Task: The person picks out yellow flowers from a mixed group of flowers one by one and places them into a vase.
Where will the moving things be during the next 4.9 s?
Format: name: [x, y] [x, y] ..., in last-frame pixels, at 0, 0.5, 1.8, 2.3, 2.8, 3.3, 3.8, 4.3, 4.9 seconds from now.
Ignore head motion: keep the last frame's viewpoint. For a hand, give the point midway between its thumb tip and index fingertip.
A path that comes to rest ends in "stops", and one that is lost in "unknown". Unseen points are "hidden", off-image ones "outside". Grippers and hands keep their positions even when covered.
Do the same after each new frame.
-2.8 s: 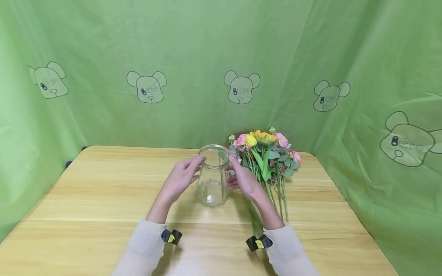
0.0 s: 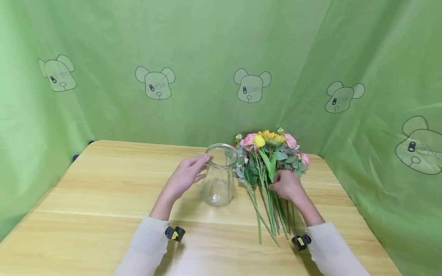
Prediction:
yellow tulip: [271, 170] [272, 168] [271, 158] [268, 144] [265, 135] [265, 119] [274, 102] [265, 106] [240, 112]
right hand: [282, 186] [284, 181] [282, 169] [280, 154] [276, 145] [274, 131] [278, 113] [268, 117] [247, 127]

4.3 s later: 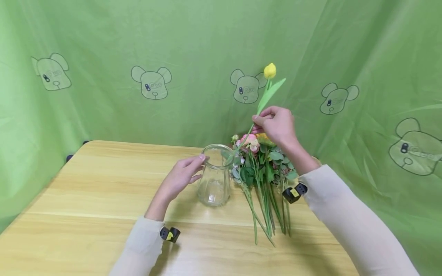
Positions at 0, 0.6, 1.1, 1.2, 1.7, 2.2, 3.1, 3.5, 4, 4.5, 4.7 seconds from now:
yellow tulip: [261, 107] [236, 112] [221, 123] [218, 125] [209, 133] [206, 137] [205, 143] stops
right hand: [264, 118] [243, 127] [231, 137] [229, 139] [224, 148] [223, 154] [224, 151] [230, 144] [249, 135] [267, 136] [270, 140]

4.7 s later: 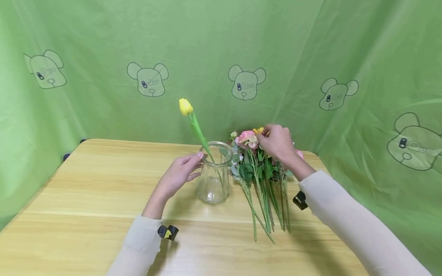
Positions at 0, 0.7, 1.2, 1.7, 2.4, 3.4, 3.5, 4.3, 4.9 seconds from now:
yellow sunflower: [259, 131] [259, 131] [259, 131] [267, 135] [268, 130] [269, 117] [269, 115] [272, 106] [278, 104]
right hand: [269, 137] [278, 159] [277, 166] [276, 166] [277, 160] [278, 145] [277, 142] [273, 135] [273, 131]

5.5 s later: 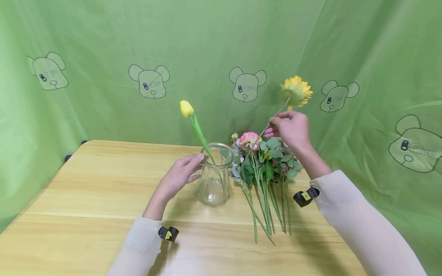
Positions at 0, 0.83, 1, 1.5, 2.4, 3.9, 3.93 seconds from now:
yellow sunflower: [294, 94] [299, 79] [302, 74] [279, 76] [228, 96] [212, 111] [213, 111]
right hand: [282, 117] [281, 103] [281, 100] [264, 107] [232, 132] [223, 146] [223, 146]

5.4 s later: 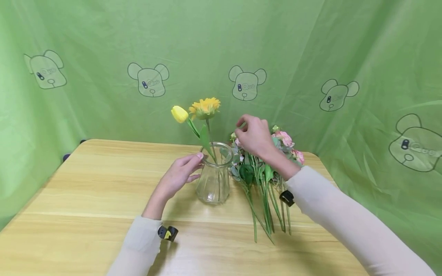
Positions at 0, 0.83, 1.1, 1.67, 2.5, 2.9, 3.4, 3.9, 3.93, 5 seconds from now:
pink flower bunch with leaves: [251, 141] [251, 141] [251, 141] [251, 141] [263, 150] [269, 141] [290, 134] [293, 148] stops
right hand: [247, 129] [270, 144] [275, 160] [267, 174] [268, 170] [275, 162] [293, 158] [299, 170] [299, 170] [298, 175]

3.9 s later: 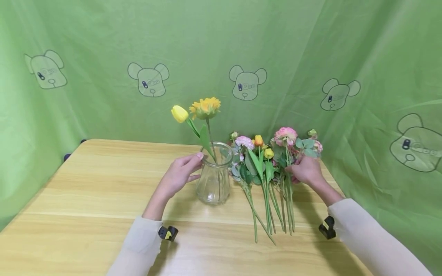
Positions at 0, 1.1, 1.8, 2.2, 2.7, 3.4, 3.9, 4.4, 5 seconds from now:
orange-yellow tulip: [260, 166] [260, 166] [260, 166] [260, 166] [260, 166] [260, 166] [262, 157] [262, 151] [264, 142]
right hand: [299, 170] [299, 175] [292, 165] [278, 173] [274, 180] [275, 180] [273, 171] [272, 163] [274, 153]

